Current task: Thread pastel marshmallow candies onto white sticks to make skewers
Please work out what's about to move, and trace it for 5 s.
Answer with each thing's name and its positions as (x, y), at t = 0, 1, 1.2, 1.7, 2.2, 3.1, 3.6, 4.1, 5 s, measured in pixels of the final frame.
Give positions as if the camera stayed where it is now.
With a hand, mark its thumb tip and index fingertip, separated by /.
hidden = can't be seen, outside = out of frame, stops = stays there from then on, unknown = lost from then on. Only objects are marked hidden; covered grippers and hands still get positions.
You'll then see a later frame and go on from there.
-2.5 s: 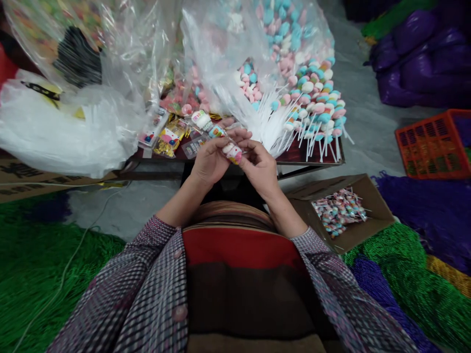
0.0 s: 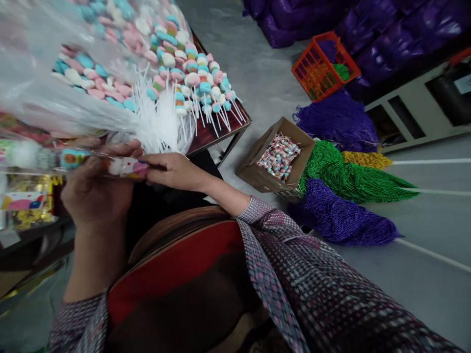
wrapped marshmallow skewer: (75, 159) (112, 135) (120, 142) (120, 160) (122, 164) (109, 172) (74, 165) (90, 166) (129, 153)
right hand: (139, 174)/(126, 174) (149, 159)/(147, 154) (152, 161)/(150, 156) (145, 163)/(132, 151) (158, 163)/(159, 166) (134, 179)/(148, 186) (111, 182)/(134, 191) (96, 187)/(136, 192) (121, 151)/(118, 141)

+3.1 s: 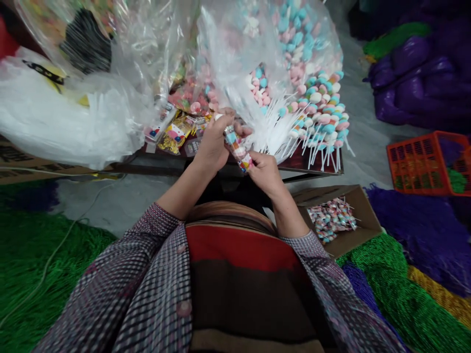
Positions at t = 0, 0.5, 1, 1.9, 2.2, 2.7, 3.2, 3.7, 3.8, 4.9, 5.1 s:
wrapped marshmallow skewer: (233, 143) (224, 128) (235, 134) (277, 143) (276, 131) (225, 113) (183, 102) (186, 102) (187, 101) (191, 108) (195, 106)
left hand: (234, 109)/(237, 118) (218, 94)/(221, 99) (234, 100)/(235, 94) (283, 162)/(263, 176) (260, 151)/(256, 154) (222, 132)/(216, 140) (194, 123)/(193, 130) (198, 120)/(196, 129) (199, 120)/(196, 130) (201, 128)/(198, 131) (205, 126)/(203, 130)
right hand: (240, 157)/(242, 168) (241, 152)/(237, 165) (237, 151)/(239, 167) (285, 142)/(265, 130) (263, 128)/(261, 122) (218, 113)/(219, 118) (218, 120)/(217, 122) (231, 127)/(227, 129) (231, 127)/(227, 129) (229, 121)/(228, 124) (229, 126)/(228, 126)

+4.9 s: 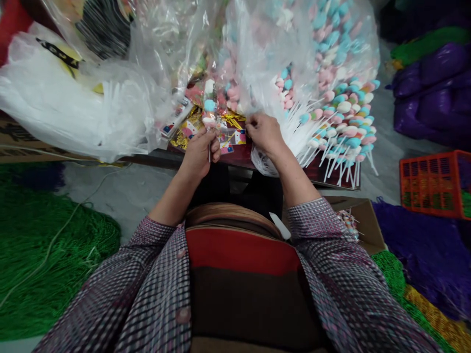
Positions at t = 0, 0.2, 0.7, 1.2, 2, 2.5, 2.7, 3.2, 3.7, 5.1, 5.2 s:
wrapped marshmallow skewer: (210, 106) (214, 104) (219, 109) (223, 109) (241, 113) (248, 113) (250, 114) (252, 114) (270, 131) (263, 111) (258, 147)
gold twist tie: hidden hidden (244, 128) (252, 106) (234, 132) (244, 137) (244, 137) (245, 139) (254, 149) (267, 142) (277, 134)
left hand: (217, 129)/(214, 132) (222, 127)/(219, 130) (225, 130)/(222, 127) (228, 130)/(227, 131) (237, 131)/(237, 142) (241, 132)/(239, 141) (242, 133)/(238, 144) (244, 128)/(241, 140) (252, 145)/(249, 159) (252, 110)/(273, 110) (244, 110)/(275, 140)
right hand: (245, 121)/(244, 125) (245, 126)/(243, 127) (250, 133)/(248, 131) (249, 122)/(255, 126) (243, 137)/(239, 135) (241, 138)/(242, 141) (245, 137)/(244, 142) (245, 140)/(244, 143) (251, 148)/(254, 151) (259, 138)/(256, 141) (266, 128)/(263, 131)

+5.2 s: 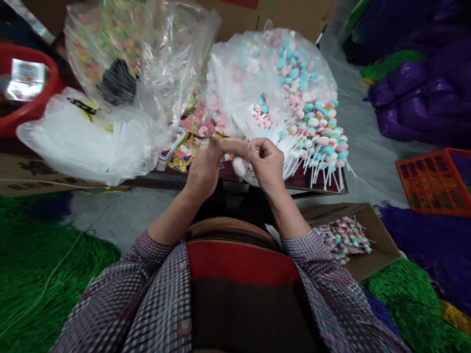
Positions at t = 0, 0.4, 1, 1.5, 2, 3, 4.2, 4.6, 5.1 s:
wrapped marshmallow skewer: (239, 162) (232, 137) (253, 147) (301, 226) hidden hidden hidden hidden hidden
gold twist tie: (257, 150) (240, 152) (258, 171) hidden hidden hidden hidden hidden hidden
clear printed candy wrapper: hidden hidden hidden (218, 158) (224, 151) (246, 151) (258, 146) (245, 138) (236, 139)
pastel marshmallow skewer: hidden hidden hidden hidden hidden hidden hidden (315, 119) (313, 137)
left hand: (218, 136)/(249, 155) (213, 121)/(234, 155) (251, 169)/(253, 162) (264, 193)/(277, 193) (222, 150)/(222, 150) (240, 148)/(232, 158) (248, 143)/(244, 147) (240, 136)/(235, 140) (232, 132)/(227, 134)
right hand: (247, 146)/(246, 149) (239, 156)/(237, 163) (255, 169)/(256, 173) (306, 203)/(308, 207) unknown

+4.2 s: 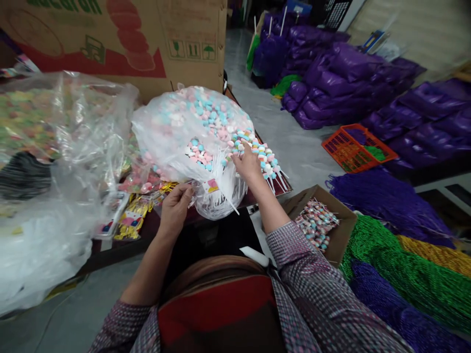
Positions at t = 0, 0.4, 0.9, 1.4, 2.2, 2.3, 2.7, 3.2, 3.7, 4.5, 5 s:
clear printed candy wrapper: (202, 188) (184, 188) (177, 191) (185, 194) (196, 200) (194, 200) (179, 181) (184, 185) (173, 186) (178, 190) (175, 194)
pastel marshmallow skewer: hidden (243, 146) (242, 166) (217, 193) (217, 201) (216, 201) (201, 189) (202, 192) (196, 196) (197, 197) (196, 203)
left hand: (192, 189)/(192, 191) (180, 188)/(180, 189) (171, 187)/(171, 186) (180, 189)/(179, 189) (190, 190)/(196, 190) (173, 183)/(197, 183) (188, 183)/(196, 173) (198, 190)/(202, 183) (180, 177)/(189, 184) (178, 179)/(184, 175) (163, 176)/(170, 172)
right hand: (233, 155)/(240, 143) (239, 153)/(244, 142) (238, 190)/(241, 177) (241, 204)/(235, 189) (240, 203)/(236, 196) (237, 204)/(235, 196) (225, 201)/(222, 199) (220, 206)/(219, 207) (217, 209)/(216, 211) (218, 208)/(216, 209) (215, 212)/(214, 221)

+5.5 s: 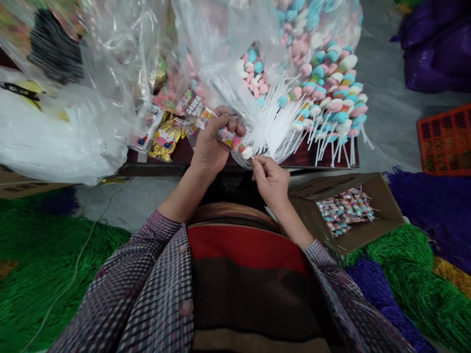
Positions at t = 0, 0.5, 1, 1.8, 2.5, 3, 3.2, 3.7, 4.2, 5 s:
clear printed candy wrapper: (212, 122) (212, 121) (221, 122) (230, 131) (230, 126) (230, 132) (228, 133) (240, 126) (248, 116) (254, 124)
pastel marshmallow skewer: (231, 139) (227, 140) (233, 140) (234, 143) (237, 139) (235, 143) (233, 143) (242, 134) (246, 128) (251, 132)
left hand: (227, 107)/(226, 114) (233, 112)/(231, 120) (247, 125)/(241, 133) (249, 128)/(242, 144) (235, 111)/(241, 112) (247, 124)/(242, 130) (242, 122)/(240, 130) (254, 154)/(255, 133) (252, 152)/(255, 138) (245, 148)/(247, 151)
right hand: (251, 159)/(248, 162) (243, 157)/(239, 156) (244, 153)/(236, 158) (239, 153)/(241, 176) (244, 156)/(239, 166) (238, 154)/(238, 169) (236, 158)/(238, 167) (247, 147)/(247, 149) (252, 148)/(245, 143) (254, 150)/(247, 150)

